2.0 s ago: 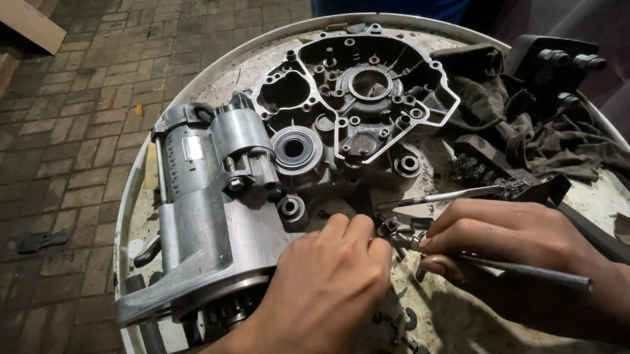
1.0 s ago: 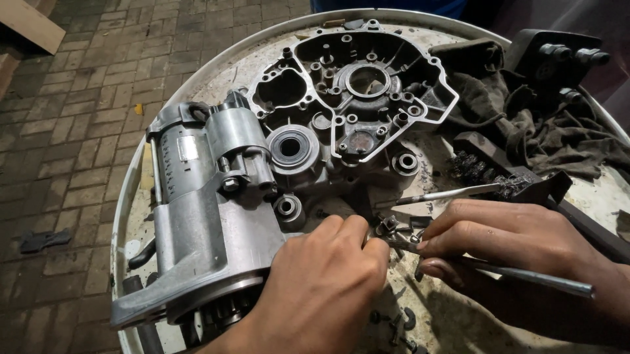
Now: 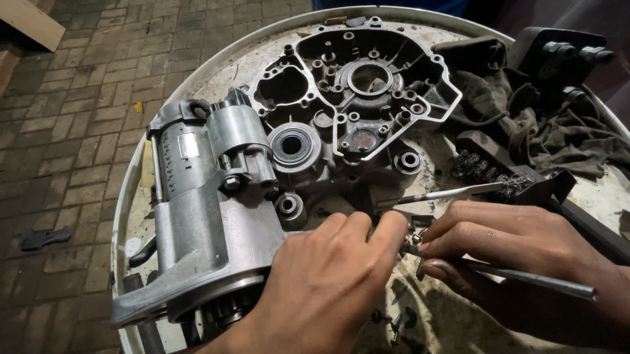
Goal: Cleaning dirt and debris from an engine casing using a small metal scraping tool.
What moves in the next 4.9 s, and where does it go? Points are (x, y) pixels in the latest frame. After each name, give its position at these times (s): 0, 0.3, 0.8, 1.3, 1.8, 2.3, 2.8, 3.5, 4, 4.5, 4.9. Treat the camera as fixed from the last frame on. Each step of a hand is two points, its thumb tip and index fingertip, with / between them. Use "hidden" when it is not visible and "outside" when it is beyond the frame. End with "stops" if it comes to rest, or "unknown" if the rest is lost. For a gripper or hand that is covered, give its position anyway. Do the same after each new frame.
thin metal scraping tool: (494, 269) (494, 273) (489, 273) (489, 273) (486, 273) (487, 287) (486, 299) (491, 275) (482, 259) (478, 257) (463, 231)
left hand: (377, 291)/(380, 248) (358, 278)/(378, 250) (357, 278)/(370, 260) (354, 276)/(374, 252) (350, 259)/(357, 261) (358, 260)/(362, 262) stops
right hand: (427, 274)/(427, 262) (421, 277)/(429, 266) (425, 276)/(425, 266) (420, 275)/(427, 267) (422, 276)/(425, 266) (419, 281)/(425, 271) (414, 291)/(420, 274) (422, 283)/(422, 268) (426, 270)/(420, 260) (421, 266)/(418, 262) (413, 249)/(416, 251)

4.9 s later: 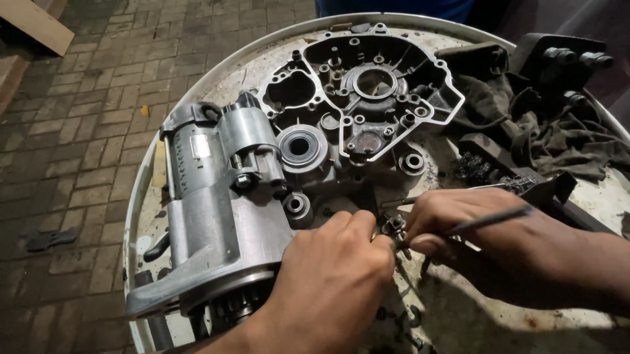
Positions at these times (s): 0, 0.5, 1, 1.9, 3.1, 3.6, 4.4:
thin metal scraping tool: (465, 228) (467, 254) (474, 233) (474, 243) (476, 254) (477, 254) (494, 264)
left hand: (368, 258)/(367, 265) (375, 257)/(369, 261) (367, 260)/(370, 263) (371, 256)/(369, 263) (370, 261)/(369, 261) (362, 253)/(382, 231) (357, 276)/(385, 244)
right hand: (416, 245)/(420, 249) (418, 266)/(415, 268) (422, 246)/(418, 244) (422, 253)/(416, 251) (419, 265)/(413, 258) (415, 261)/(418, 256) (423, 271)/(424, 263)

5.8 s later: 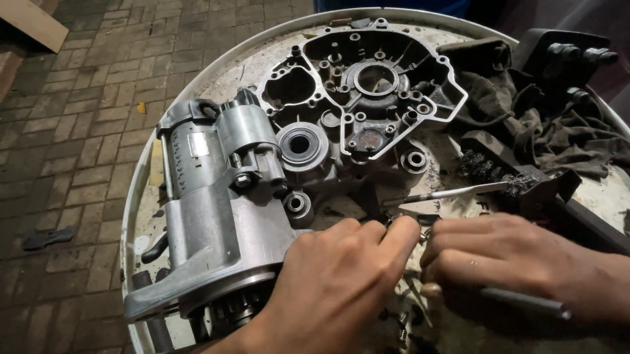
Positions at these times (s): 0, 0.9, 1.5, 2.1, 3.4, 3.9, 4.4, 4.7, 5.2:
thin metal scraping tool: (490, 292) (491, 283) (490, 277) (487, 269) (484, 255) (486, 257) (493, 254) (486, 269) (490, 270)
left hand: (378, 281)/(387, 255) (378, 253)/(386, 253) (380, 257)/(388, 252) (380, 260)/(389, 254) (375, 264)/(387, 255) (375, 263)/(387, 255) (379, 261)/(387, 252) (378, 261)/(388, 254) (383, 264)/(387, 255)
right hand: (445, 287)/(441, 291) (424, 282)/(428, 269) (423, 277)/(425, 264) (430, 271)/(429, 271) (438, 273)/(430, 276) (432, 272)/(436, 275) (433, 264)/(422, 257) (432, 279)/(438, 281) (427, 278)/(430, 274)

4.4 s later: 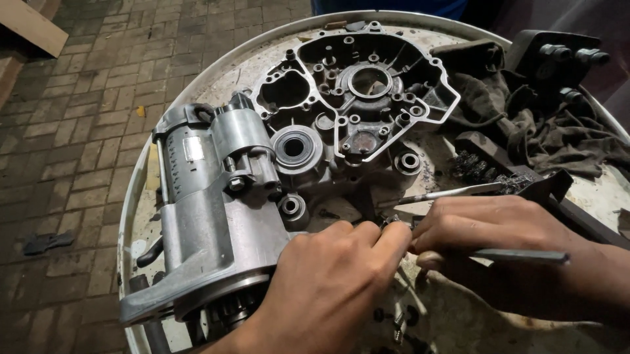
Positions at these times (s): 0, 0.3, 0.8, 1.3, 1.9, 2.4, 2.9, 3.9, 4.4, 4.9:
thin metal scraping tool: (484, 254) (478, 268) (482, 270) (483, 268) (477, 288) (480, 279) (481, 278) (487, 270) (479, 267) (477, 267)
left hand: (375, 261)/(382, 253) (373, 262)/(383, 255) (379, 265)/(383, 256) (370, 263)/(382, 254) (363, 262)/(381, 244) (358, 272)/(381, 247) (359, 266)/(379, 250) (364, 268)/(382, 247) (369, 266)/(377, 256) (374, 261)/(371, 259)
right hand: (426, 264)/(416, 257) (425, 279)/(432, 281) (419, 278)/(424, 274) (423, 275)/(423, 274) (414, 279)/(418, 267) (414, 277)/(412, 261) (414, 275)/(414, 262) (418, 273)/(423, 266) (413, 272)/(423, 268) (417, 273)/(423, 272)

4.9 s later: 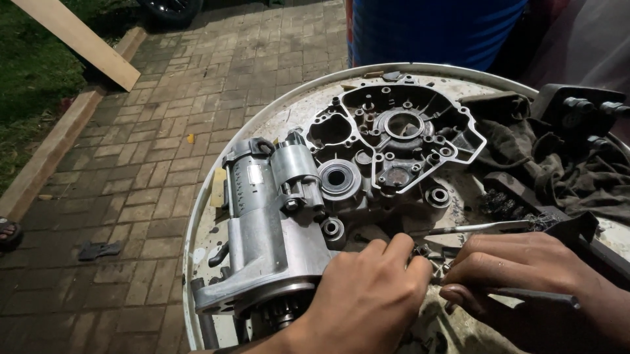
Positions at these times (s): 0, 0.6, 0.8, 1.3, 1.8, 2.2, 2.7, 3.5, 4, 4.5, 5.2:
thin metal scraping tool: (500, 291) (509, 273) (502, 272) (499, 270) (493, 313) (498, 284) (500, 309) (500, 285) (544, 251) (565, 228) (563, 239)
left hand: (404, 284)/(402, 282) (405, 278)/(400, 284) (401, 282)/(400, 288) (387, 294)/(396, 290) (393, 288)/(395, 292) (396, 286)/(394, 290) (398, 284)/(394, 288) (391, 290)/(413, 266) (401, 288)/(412, 273) (445, 313)/(448, 296) (433, 305)/(421, 293)
right hand: (444, 293)/(450, 294) (453, 280)/(467, 279) (452, 281)/(469, 281) (446, 279)/(452, 279) (446, 303)/(454, 301) (440, 287)/(445, 278) (443, 312)/(444, 298) (445, 285)/(456, 282) (474, 257)/(475, 264) (508, 223)/(506, 231) (489, 240)/(488, 253)

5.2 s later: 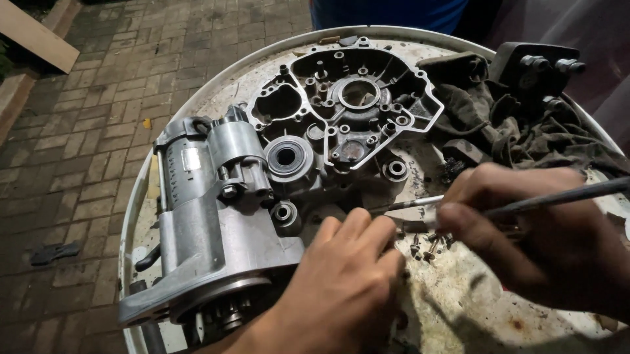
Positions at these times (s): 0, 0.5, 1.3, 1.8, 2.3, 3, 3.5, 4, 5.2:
thin metal scraping tool: (517, 207) (502, 285) (494, 303) (497, 303) (497, 292) (495, 329) (502, 288) (492, 309) (499, 333)
left hand: (392, 284)/(380, 272) (389, 290)/(374, 278) (381, 274)/(372, 282) (376, 275)/(374, 285) (382, 275)/(376, 283) (384, 274)/(374, 283) (388, 286)/(370, 287) (380, 276)/(367, 287) (373, 278)/(371, 289)
right hand: (443, 214)/(443, 227) (427, 287)/(448, 281) (425, 296)/(442, 290) (429, 293)/(442, 285) (429, 292)/(440, 287) (425, 318)/(460, 317) (428, 287)/(457, 283) (424, 300)/(443, 296) (431, 319)/(464, 318)

